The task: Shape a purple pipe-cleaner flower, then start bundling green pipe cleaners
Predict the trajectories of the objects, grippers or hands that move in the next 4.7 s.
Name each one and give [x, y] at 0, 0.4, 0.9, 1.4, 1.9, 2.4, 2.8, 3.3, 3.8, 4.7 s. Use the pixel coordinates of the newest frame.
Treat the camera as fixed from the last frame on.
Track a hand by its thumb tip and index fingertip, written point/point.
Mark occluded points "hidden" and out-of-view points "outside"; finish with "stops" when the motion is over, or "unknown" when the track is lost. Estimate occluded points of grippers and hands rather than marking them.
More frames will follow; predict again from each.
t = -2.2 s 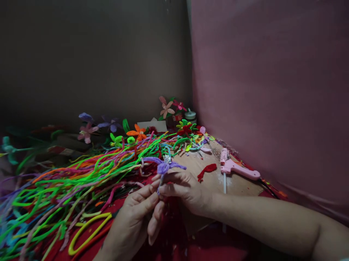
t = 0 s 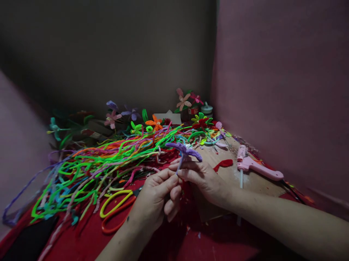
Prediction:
left hand: [182, 175]/[181, 184] [177, 183]/[182, 182] [180, 175]/[182, 183] [179, 176]/[181, 182] [181, 180]/[184, 186] [182, 177]/[185, 183] [180, 178]/[183, 190] [182, 178]/[182, 178] [178, 175]/[179, 180] [178, 182]/[182, 178]

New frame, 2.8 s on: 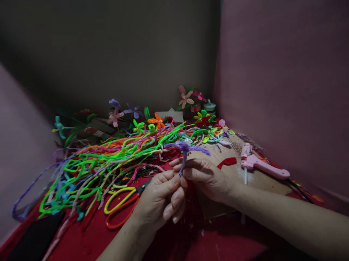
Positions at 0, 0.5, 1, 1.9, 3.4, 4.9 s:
left hand: [182, 176]/[186, 187] [185, 176]/[184, 175] [180, 172]/[181, 177] [180, 180]/[184, 176] [182, 179]/[185, 173] [180, 179]/[183, 171]

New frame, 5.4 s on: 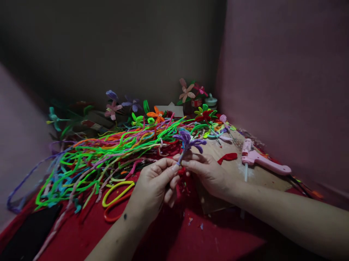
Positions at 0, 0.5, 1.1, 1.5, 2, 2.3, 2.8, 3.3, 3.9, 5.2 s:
purple pipe-cleaner flower: [187, 144] [191, 145] [190, 146] [190, 146] [190, 146] [190, 146] [192, 148] [190, 145] [191, 145] [195, 146]
left hand: [181, 165]/[181, 172] [185, 168]/[182, 177] [183, 171]/[183, 178] [183, 170]/[183, 179] [182, 168]/[181, 179] [182, 169]/[180, 181] [180, 175]/[184, 171] [182, 168]/[182, 177] [181, 166]/[180, 176] [178, 172]/[182, 165]
right hand: [182, 163]/[176, 160] [183, 166]/[181, 164] [182, 168]/[178, 162] [183, 168]/[179, 163] [183, 166]/[181, 165] [183, 167]/[182, 168] [181, 165]/[176, 160] [181, 167]/[176, 164] [185, 165]/[182, 161] [184, 163]/[178, 165]

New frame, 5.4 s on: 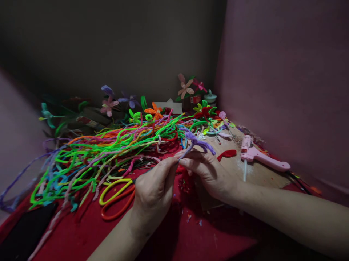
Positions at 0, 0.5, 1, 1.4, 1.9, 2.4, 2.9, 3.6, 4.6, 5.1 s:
purple pipe-cleaner flower: [194, 142] [194, 142] [193, 139] [190, 138] [195, 143] [193, 140] [192, 138] [189, 137] [188, 135] [203, 129]
left hand: [176, 170]/[181, 163] [176, 170]/[181, 161] [176, 167]/[179, 160] [180, 164]/[180, 164] [176, 171]/[181, 166] [182, 167]/[183, 175] [180, 167]/[182, 176] [179, 164]/[177, 172] [190, 165]/[189, 169] [207, 156]/[207, 158]
right hand: [182, 160]/[175, 159] [182, 160]/[176, 162] [180, 161]/[176, 162] [180, 162]/[176, 155] [181, 161]/[181, 160] [182, 164]/[176, 157] [183, 163]/[180, 153] [180, 162]/[177, 157] [188, 157]/[178, 158] [206, 149]/[199, 149]

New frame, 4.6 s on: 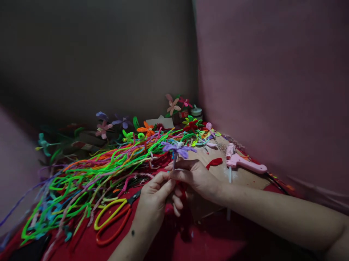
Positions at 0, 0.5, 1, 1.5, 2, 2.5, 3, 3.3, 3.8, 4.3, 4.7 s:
purple pipe-cleaner flower: [176, 150] [190, 143] [192, 147] [189, 151] stops
left hand: [177, 179]/[177, 182] [192, 169]/[192, 171] [195, 165]/[196, 169] [175, 162]/[179, 163] [134, 170]/[137, 171] [120, 170]/[123, 169] [126, 171]/[127, 168] [117, 169]/[119, 163] [88, 172]/[95, 166] [108, 183]/[105, 179] [129, 178]/[131, 166]
right hand: [173, 173]/[166, 174] [189, 163]/[185, 163] [191, 159]/[189, 162] [193, 158]/[192, 159] [159, 200]/[156, 206] [140, 259]/[147, 252] [142, 246]/[147, 243] [140, 248]/[149, 239] [143, 236]/[136, 241] [137, 173]/[139, 162] [142, 167]/[140, 166]

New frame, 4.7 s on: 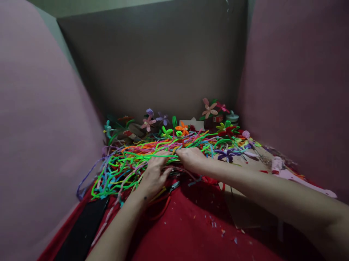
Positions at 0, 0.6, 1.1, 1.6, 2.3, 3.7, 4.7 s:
bunch of green pipe cleaners: [177, 153] [226, 109] [202, 125] [198, 149] [206, 158] [199, 156] [198, 159]
left hand: [171, 166]/[173, 157] [169, 165]/[171, 162] [171, 164]/[169, 153] [190, 173]/[194, 180] [200, 183]/[202, 188] [187, 172]/[189, 177] [191, 183]/[194, 183]
right hand: [181, 160]/[178, 159] [224, 107]/[225, 111] [201, 123]/[203, 127] [196, 146]/[201, 153] [204, 154]/[205, 161] [201, 164]/[202, 159] [199, 158]/[207, 164]

